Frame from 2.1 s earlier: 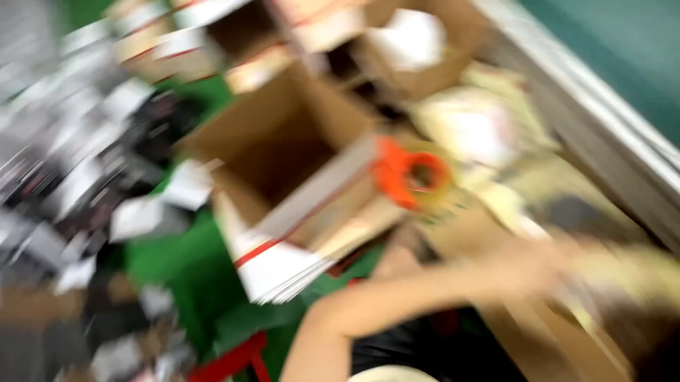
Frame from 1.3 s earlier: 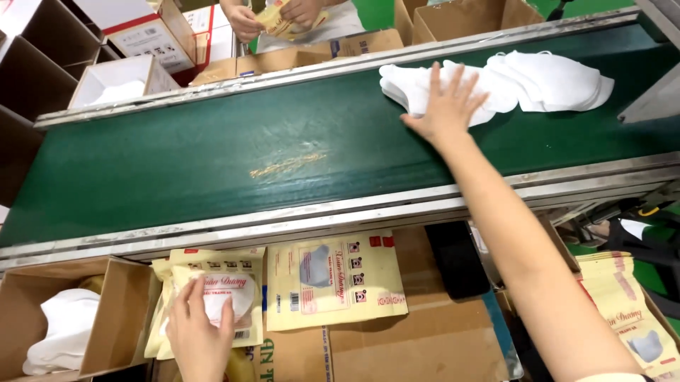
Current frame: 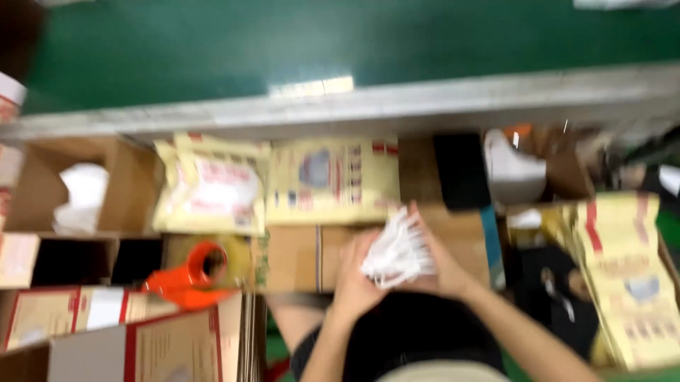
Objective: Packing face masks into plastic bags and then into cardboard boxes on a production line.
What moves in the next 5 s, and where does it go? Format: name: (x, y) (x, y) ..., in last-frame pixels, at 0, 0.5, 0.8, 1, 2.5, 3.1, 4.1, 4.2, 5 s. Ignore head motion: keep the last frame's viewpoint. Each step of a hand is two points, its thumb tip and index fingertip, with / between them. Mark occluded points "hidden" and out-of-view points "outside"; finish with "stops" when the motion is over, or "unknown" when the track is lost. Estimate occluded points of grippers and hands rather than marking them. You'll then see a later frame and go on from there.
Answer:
yellow mask pouch: (333, 180) (333, 180) (333, 180) (333, 180) (326, 183) (328, 200) (386, 292) (387, 287) (362, 265)
stack of white face masks: (398, 251) (384, 252) (386, 246) (385, 252) (467, 226) (417, 275) hidden hidden hidden
left hand: (403, 275)/(375, 230) (396, 276)/(365, 240) (395, 272)/(372, 235) (395, 273)/(372, 238) (375, 187)/(353, 178) (358, 241)/(358, 227) (404, 271)/(396, 255) (401, 273)/(395, 263) (365, 264)/(340, 226)
right hand: (397, 286)/(413, 207) (387, 287)/(399, 209) (385, 291)/(397, 205) (384, 290)/(394, 203) (493, 243)/(489, 227) (444, 257)/(431, 239) (419, 267)/(419, 234) (415, 268)/(412, 245) (424, 236)/(421, 222)

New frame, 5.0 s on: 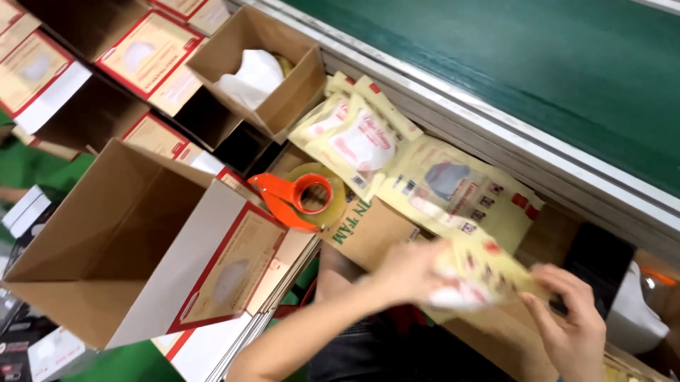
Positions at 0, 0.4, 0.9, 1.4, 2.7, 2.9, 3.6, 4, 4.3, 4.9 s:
yellow mask pouch: (473, 274) (358, 156) (366, 151) (370, 130) (142, 273) hidden hidden hidden hidden hidden
yellow mask pouch: (322, 119) (322, 119) (331, 135) (322, 142) hidden hidden hidden hidden hidden hidden
stack of white face masks: outside outside outside outside outside outside outside (485, 316) (487, 308) (493, 316)
left hand: (457, 278)/(454, 233) (367, 135)/(336, 94) (357, 97)/(323, 100) (396, 160)/(367, 99) (184, 208)/(194, 203) (235, 210)/(245, 198) unknown
right hand: (524, 296)/(531, 281) (409, 237)/(424, 201) (353, 198)/(370, 156) (354, 201)/(368, 162) (211, 287)/(196, 266) (338, 212)/(347, 180) outside (508, 356)/(535, 299) (454, 352)/(528, 282) (453, 343)/(515, 277)

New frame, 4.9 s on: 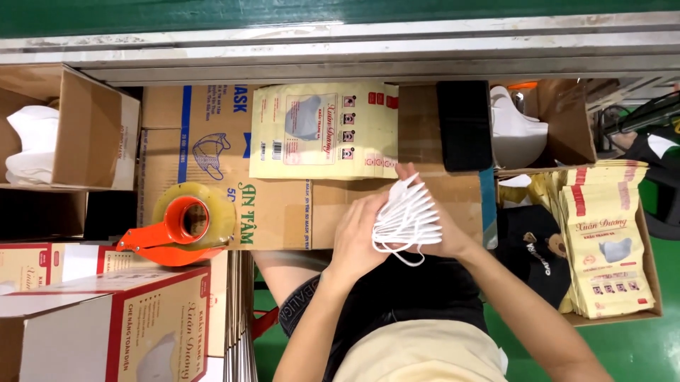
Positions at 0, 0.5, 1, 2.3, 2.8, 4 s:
yellow mask pouch: (324, 131) (324, 131) (324, 134) (352, 179) (406, 238) (239, 140)
stack of white face masks: (406, 218) (385, 206) (509, 191) (415, 227) hidden hidden
left hand: (401, 234)/(385, 198) (396, 219)/(379, 199) (373, 137)/(361, 130) (401, 236)/(409, 214) (415, 227)/(407, 195) (231, 151)/(203, 118)
right hand: (398, 250)/(416, 164) (416, 237)/(421, 193) (537, 218)/(540, 191) (426, 226)/(418, 214) (428, 224)/(430, 191) (457, 211)/(459, 185)

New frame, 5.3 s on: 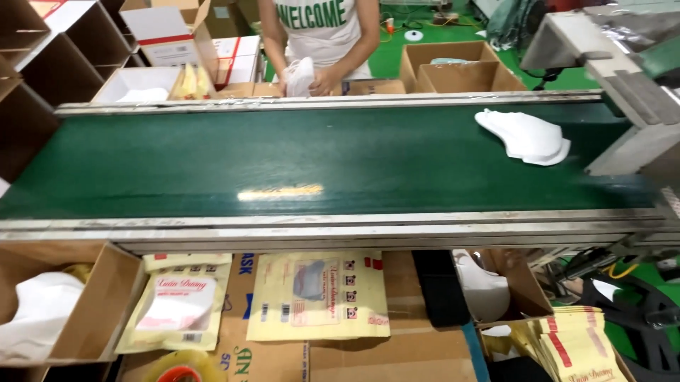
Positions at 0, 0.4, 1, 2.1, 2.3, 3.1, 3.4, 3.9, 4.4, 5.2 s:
stack of white face masks: (526, 136) (526, 136) (526, 136) (526, 136) (526, 136) (526, 136) (526, 136) (425, 140) (381, 365) outside

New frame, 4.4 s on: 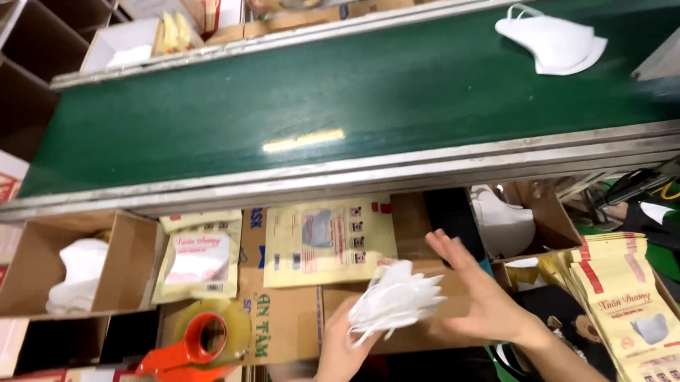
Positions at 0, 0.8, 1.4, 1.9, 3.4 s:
yellow mask pouch: (329, 242) (329, 242) (329, 242) (315, 246) (386, 327)
stack of white face masks: (395, 300) (409, 315) (436, 289) (473, 283) hidden
left hand: (382, 327)/(373, 295) (406, 334)/(382, 301) (396, 313)/(378, 287) (360, 241)/(350, 242) (398, 321)/(392, 299)
right hand: (425, 337)/(410, 264) (400, 348)/(404, 263) (456, 313)/(449, 288) (492, 303)/(488, 284) (420, 309)/(414, 278)

